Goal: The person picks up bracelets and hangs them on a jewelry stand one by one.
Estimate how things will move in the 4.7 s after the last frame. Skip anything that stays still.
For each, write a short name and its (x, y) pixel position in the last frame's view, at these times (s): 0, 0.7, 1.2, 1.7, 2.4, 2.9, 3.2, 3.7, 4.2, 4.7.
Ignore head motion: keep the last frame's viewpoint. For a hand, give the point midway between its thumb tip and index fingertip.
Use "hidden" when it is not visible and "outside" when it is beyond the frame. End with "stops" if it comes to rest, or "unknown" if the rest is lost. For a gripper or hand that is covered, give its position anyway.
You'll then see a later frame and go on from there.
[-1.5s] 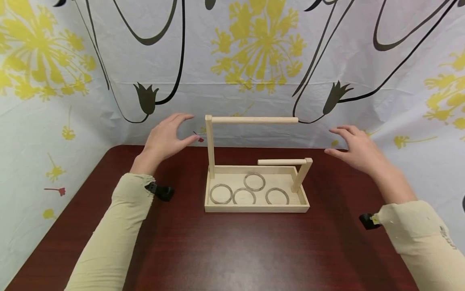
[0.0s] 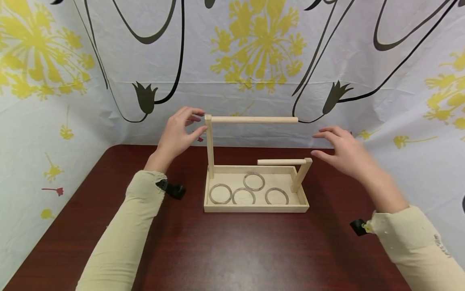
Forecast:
right hand: (317, 146) (309, 146) (303, 146) (297, 149) (288, 152) (280, 156) (277, 157) (272, 161) (266, 164) (259, 166)

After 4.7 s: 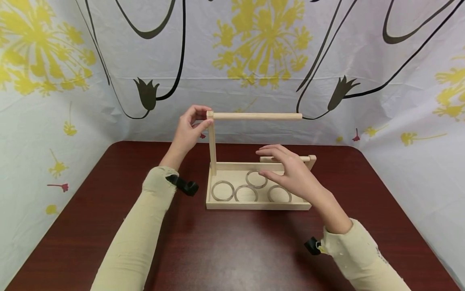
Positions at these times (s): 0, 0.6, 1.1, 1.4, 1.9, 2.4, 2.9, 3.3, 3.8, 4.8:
right hand: (262, 164) (251, 168) (242, 174) (238, 176) (233, 180) (225, 183) (220, 187) (220, 189) (219, 187) (220, 182)

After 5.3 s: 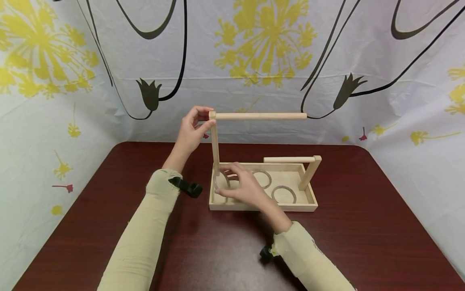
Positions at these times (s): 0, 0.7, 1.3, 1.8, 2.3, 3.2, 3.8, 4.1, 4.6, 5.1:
translucent grey-pink bangle bracelet: (222, 180) (225, 170) (231, 162) (236, 156) (243, 152) (255, 148) (265, 144) (269, 143) (274, 142) (280, 140)
right hand: (222, 180) (226, 168) (232, 161) (238, 156) (245, 151) (258, 145) (268, 142) (273, 141) (278, 140) (283, 138)

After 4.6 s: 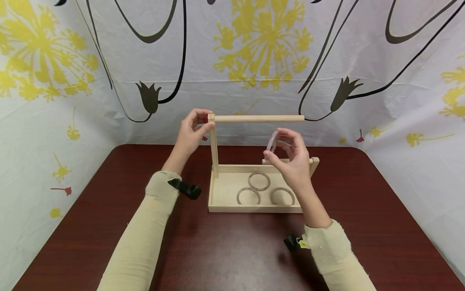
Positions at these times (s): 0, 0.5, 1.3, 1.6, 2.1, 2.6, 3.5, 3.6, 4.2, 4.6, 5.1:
translucent grey-pink bangle bracelet: (272, 143) (278, 141) (290, 137) (296, 135) (303, 130) (305, 127) (301, 124) (300, 124) (298, 124) (290, 125) (284, 126)
right hand: (277, 141) (282, 140) (294, 134) (300, 131) (307, 126) (309, 122) (305, 118) (305, 117) (301, 120) (294, 121) (288, 123)

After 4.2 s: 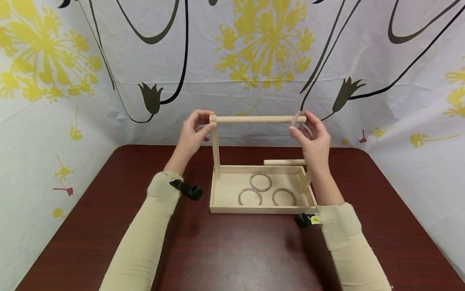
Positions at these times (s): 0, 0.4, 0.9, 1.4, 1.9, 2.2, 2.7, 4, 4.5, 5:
translucent grey-pink bangle bracelet: (299, 124) (292, 125) (285, 126) (274, 126) (265, 125) stops
right hand: (302, 120) (296, 122) (289, 123) (278, 125) (271, 127) (268, 127) (270, 127) (277, 134) (275, 138) (272, 145)

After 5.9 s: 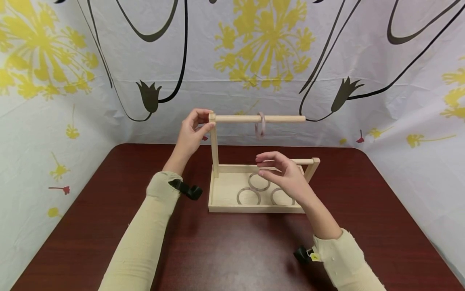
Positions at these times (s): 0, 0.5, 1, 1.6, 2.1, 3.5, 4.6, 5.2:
translucent grey-pink bangle bracelet: (248, 197) (248, 197) (248, 197) (247, 197) (240, 196) (235, 189) (235, 181) (237, 178)
right hand: (262, 166) (257, 179) (256, 187) (253, 190) (239, 192) (236, 188) (235, 180) (237, 177)

